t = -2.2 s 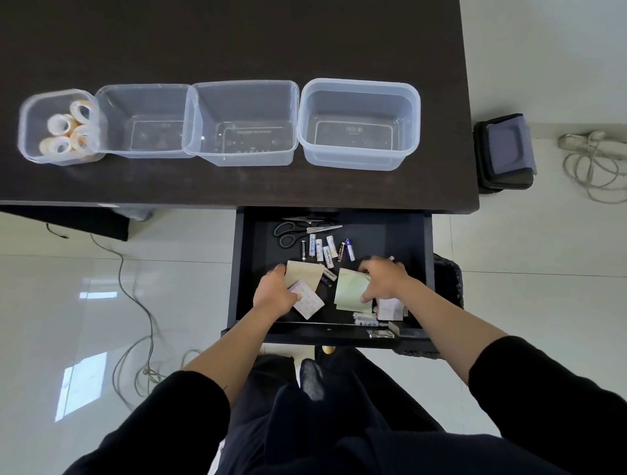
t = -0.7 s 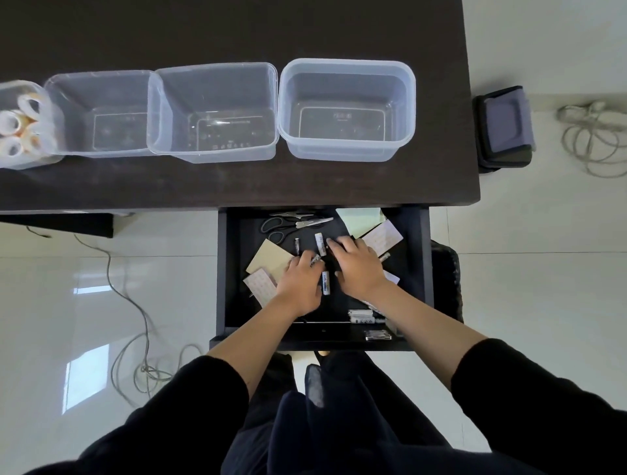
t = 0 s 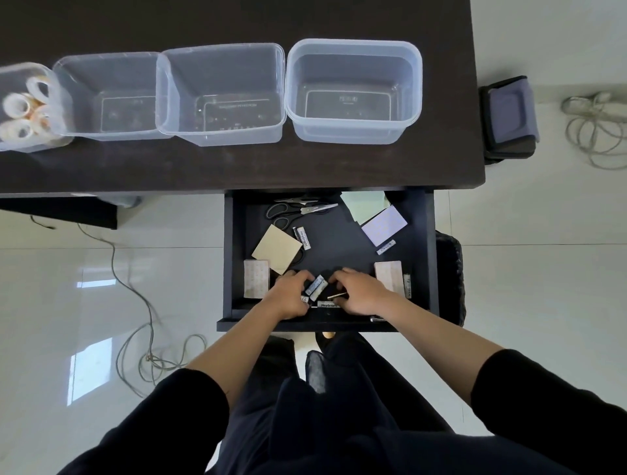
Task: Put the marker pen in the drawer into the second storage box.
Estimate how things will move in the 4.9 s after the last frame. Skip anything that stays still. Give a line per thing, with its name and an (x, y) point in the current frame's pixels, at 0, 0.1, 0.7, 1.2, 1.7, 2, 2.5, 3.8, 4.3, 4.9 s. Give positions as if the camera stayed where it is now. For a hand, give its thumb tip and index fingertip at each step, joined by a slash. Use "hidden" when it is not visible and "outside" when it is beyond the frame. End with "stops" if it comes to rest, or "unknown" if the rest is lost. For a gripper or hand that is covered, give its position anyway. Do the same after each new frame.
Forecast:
bunch of white and blue markers: (315, 287) (315, 286) (317, 293) (316, 299) (313, 291) (300, 262) (140, 218) (116, 105) (106, 109) (106, 109)
bunch of dark and white markers: (336, 295) (333, 298) (335, 297) (336, 300) (341, 280) (333, 254) (179, 201) (134, 109) (150, 93) (150, 93)
left hand: (307, 307)/(313, 279) (308, 306)/(315, 279) (316, 300)/(321, 284) (319, 307)/(319, 300) (315, 297)/(310, 295) (301, 268)/(297, 269) (122, 226)/(106, 235) (77, 91)/(87, 75) (151, 212)/(161, 207) (286, 287)/(284, 289)
right hand: (335, 300)/(330, 281) (332, 303)/(326, 284) (329, 301)/(332, 293) (330, 306)/(328, 300) (336, 279)/(336, 285) (326, 256)/(330, 265) (147, 205)/(163, 216) (111, 83)/(108, 71) (198, 218)/(187, 210) (374, 284)/(365, 284)

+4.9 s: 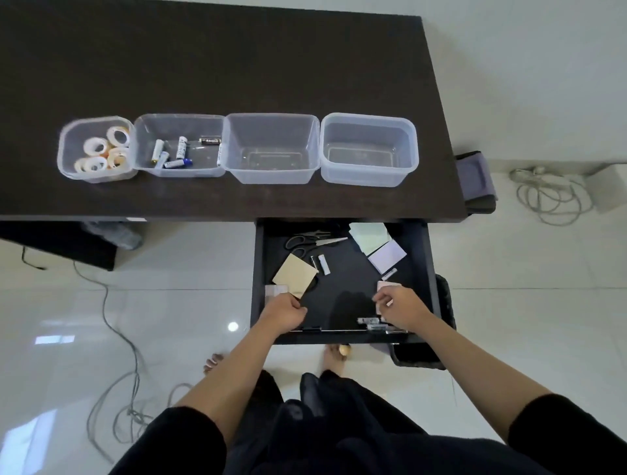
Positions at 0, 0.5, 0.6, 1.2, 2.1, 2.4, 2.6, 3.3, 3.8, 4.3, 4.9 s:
pink patterned sticky note pad: (275, 293) (275, 293) (279, 294) (282, 292) (280, 274) (286, 272) stops
pale pink sticky note pad: (386, 292) (386, 292) (384, 293) (377, 291) (380, 248) stops
left hand: (306, 306)/(303, 309) (307, 308)/(300, 308) (305, 309)/(295, 303) (294, 315)/(294, 301) (318, 277)/(311, 259) (336, 293)/(328, 264) (350, 305)/(342, 281) (333, 303)/(326, 300) (313, 322)/(302, 321) (334, 319)/(329, 305) (339, 317)/(340, 291)
right hand: (383, 304)/(375, 305) (389, 309)/(383, 305) (385, 304)/(384, 298) (373, 288)/(386, 279) (385, 281)/(379, 267) (384, 282)/(379, 267) (384, 286)/(384, 277) (386, 296)/(378, 297) (386, 310)/(377, 304) (392, 311)/(383, 305) (374, 303)/(363, 294)

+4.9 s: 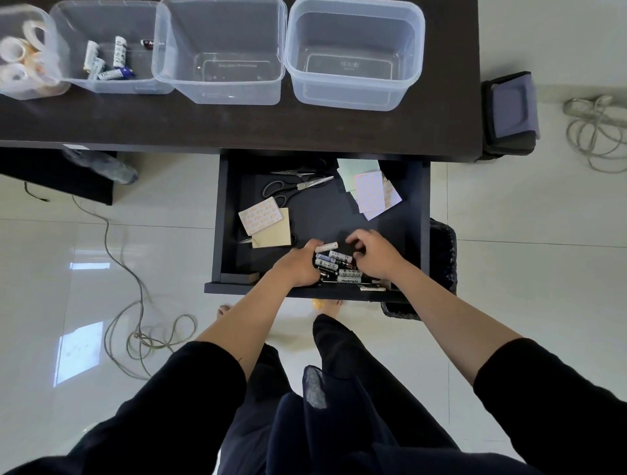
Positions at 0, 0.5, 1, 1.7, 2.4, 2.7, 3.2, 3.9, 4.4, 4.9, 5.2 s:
bunch of white and black markers: (326, 264) (325, 269) (325, 269) (318, 269) (206, 181) (63, 72) (61, 29) (64, 26) hidden hidden hidden
bunch of white markers: (348, 271) (342, 275) (339, 270) (339, 260) (270, 174) (113, 68) (94, 38) (93, 35) hidden hidden hidden
left hand: (317, 269)/(323, 240) (326, 276)/(322, 267) (321, 280)/(321, 271) (315, 276)/(318, 270) (216, 190)/(217, 183) (80, 84)/(82, 77) (74, 41)/(78, 44) (89, 75)/(100, 65) (274, 228)/(280, 219) (318, 272)/(318, 261) (325, 272)/(325, 263)
right hand: (359, 255)/(347, 245) (342, 265)/(341, 267) (334, 275)/(338, 275) (334, 269)/(333, 270) (263, 180)/(263, 183) (104, 77)/(114, 85) (89, 52)/(96, 49) (120, 61)/(109, 53) (313, 212)/(306, 206) (379, 270)/(376, 270) (375, 274)/(363, 278)

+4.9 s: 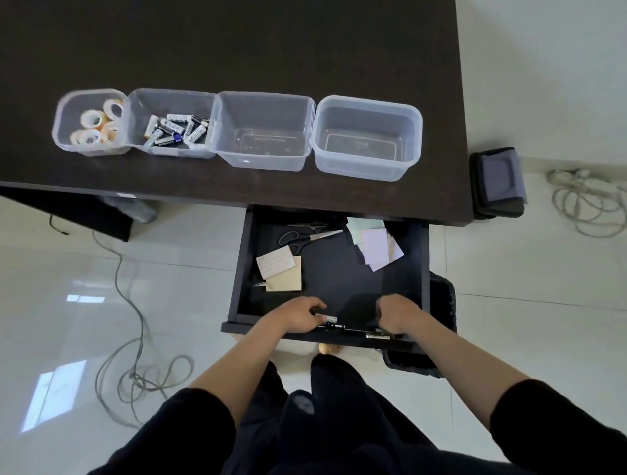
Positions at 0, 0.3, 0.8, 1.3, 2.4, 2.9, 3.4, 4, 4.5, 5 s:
yellow sticky note pad: (285, 277) (285, 277) (285, 277) (285, 277) (285, 277) (285, 277) (285, 277) (285, 277) (285, 277) (304, 284)
pink patterned sticky note pad: (275, 261) (275, 261) (275, 261) (275, 261) (275, 261) (275, 261) (275, 261) (275, 261) (275, 261) (295, 269)
lavender sticky note pad: (394, 250) (394, 250) (394, 250) (394, 250) (394, 250) (394, 250) (394, 250) (394, 250) (394, 250) (377, 265)
small bunch of white markers: (326, 318) (332, 322) (330, 325) (320, 324) (286, 259) (158, 129) (163, 123) (156, 120) hidden hidden
small bunch of black markers: hidden (368, 329) (343, 326) (333, 325) (316, 267) (191, 141) (176, 123) (173, 122) hidden hidden
left hand: (326, 318)/(326, 307) (333, 318)/(332, 310) (325, 322)/(327, 323) (317, 324)/(321, 324) (292, 263)/(290, 251) (160, 134)/(163, 123) (161, 131)/(168, 121) (172, 153)/(178, 141) (276, 263)/(277, 245) (287, 288)/(289, 266)
right hand: (382, 319)/(380, 319) (379, 323)/(367, 326) (352, 323)/(339, 321) (337, 325)/(328, 322) (316, 269)/(313, 269) (183, 140)/(180, 138) (172, 125)/(174, 114) (191, 143)/(182, 136) (307, 248)/(299, 243) (366, 260)/(371, 229)

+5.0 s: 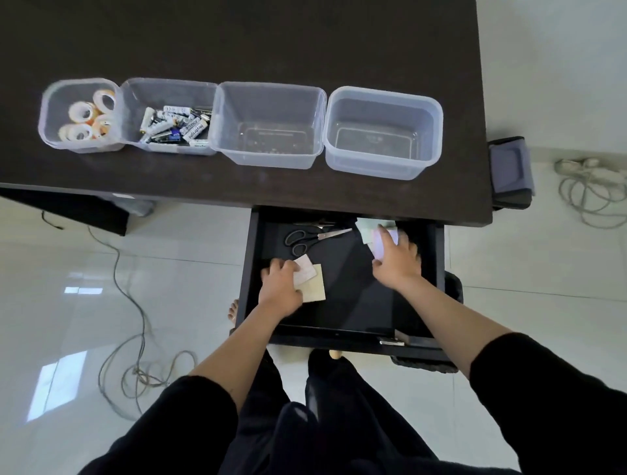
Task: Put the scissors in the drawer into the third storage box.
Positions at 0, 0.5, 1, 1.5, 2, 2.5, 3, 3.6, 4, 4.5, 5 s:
yellow sticky note pad: (312, 286) (338, 312) (338, 312) (330, 317) (346, 304) (362, 285) (361, 266) (367, 266) stops
pink patterned sticky note pad: (303, 270) (327, 296) (324, 297) (323, 297) (342, 293) (368, 261) (371, 256) stops
lavender sticky note pad: (388, 267) (370, 284) (372, 293) (401, 286) (401, 286) hidden hidden hidden hidden hidden hidden
pale pink sticky note pad: (384, 243) (378, 275) (383, 282) (401, 288) stops
large black-handled scissors: (315, 237) (315, 237) (319, 243) (301, 263) (295, 262) (298, 272) (299, 277) (300, 278) (298, 271) (295, 249) (245, 127)
small black scissors: (319, 225) (319, 225) (310, 235) (301, 245) (297, 248) (299, 258) (297, 263) (311, 276) (312, 269) (313, 246) (275, 135)
black-handled scissors: hidden hidden hidden (304, 305) (322, 295) (342, 282) (350, 284) (352, 284) (357, 280) (341, 231) (305, 120)
left hand: (295, 291)/(297, 267) (314, 286)/(315, 274) (309, 255)/(316, 235) (299, 277)/(300, 259) (297, 269)/(284, 255) (300, 279)/(290, 264) (304, 287)/(295, 271) (303, 289)/(296, 275) (303, 281)/(301, 273) (290, 260)/(298, 260) (241, 127)/(247, 123)
right hand: (376, 261)/(382, 227) (370, 292)/(373, 264) (375, 303)/(375, 272) (327, 322)/(317, 281) (347, 311)/(344, 279) (371, 282)/(378, 255) (360, 284)/(368, 251) (351, 299)/(366, 283) (358, 300)/(371, 284) (349, 258)/(358, 233) (303, 137)/(317, 100)

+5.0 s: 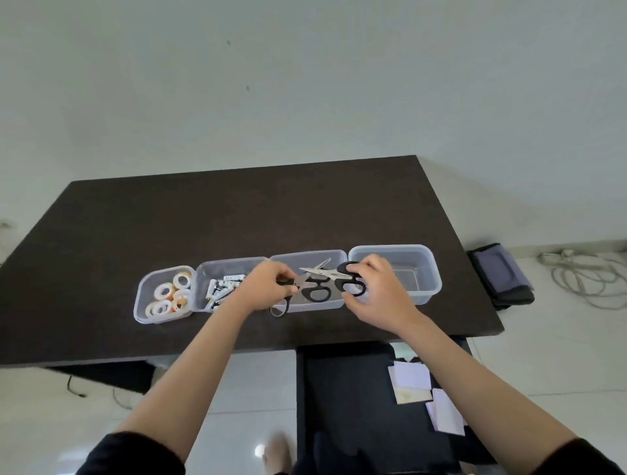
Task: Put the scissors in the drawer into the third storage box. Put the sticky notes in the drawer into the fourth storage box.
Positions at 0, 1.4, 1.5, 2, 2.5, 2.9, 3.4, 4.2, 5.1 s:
yellow sticky note pad: (410, 392) hidden hidden hidden (418, 389) (417, 396) (401, 412) (389, 418) (373, 418)
pink patterned sticky note pad: (411, 375) hidden hidden hidden (418, 375) (414, 381) (396, 401) (378, 387) (378, 387)
lavender sticky note pad: hidden hidden hidden hidden hidden hidden (428, 440) (420, 413) (416, 423)
pale pink sticky note pad: (447, 412) (447, 412) (447, 412) (447, 412) (443, 406) (440, 412) (434, 428) (427, 397) (421, 402)
black-handled scissors: (338, 276) (311, 286) stops
left hand: (295, 290)/(299, 286) (287, 299)/(272, 250) (289, 298)/(273, 249) (360, 360)/(349, 330) (410, 390)/(397, 360) (403, 403)/(396, 366) (386, 416)/(374, 393) (370, 417)/(348, 393) (348, 411)/(353, 404)
right hand: (343, 291)/(347, 264) (313, 284)/(316, 275) (317, 288)/(319, 277) (388, 365)/(384, 355) (438, 415)/(437, 385) (444, 428)/(435, 396) (430, 441)/(438, 419) (426, 395)/(427, 385) (415, 348)/(423, 351)

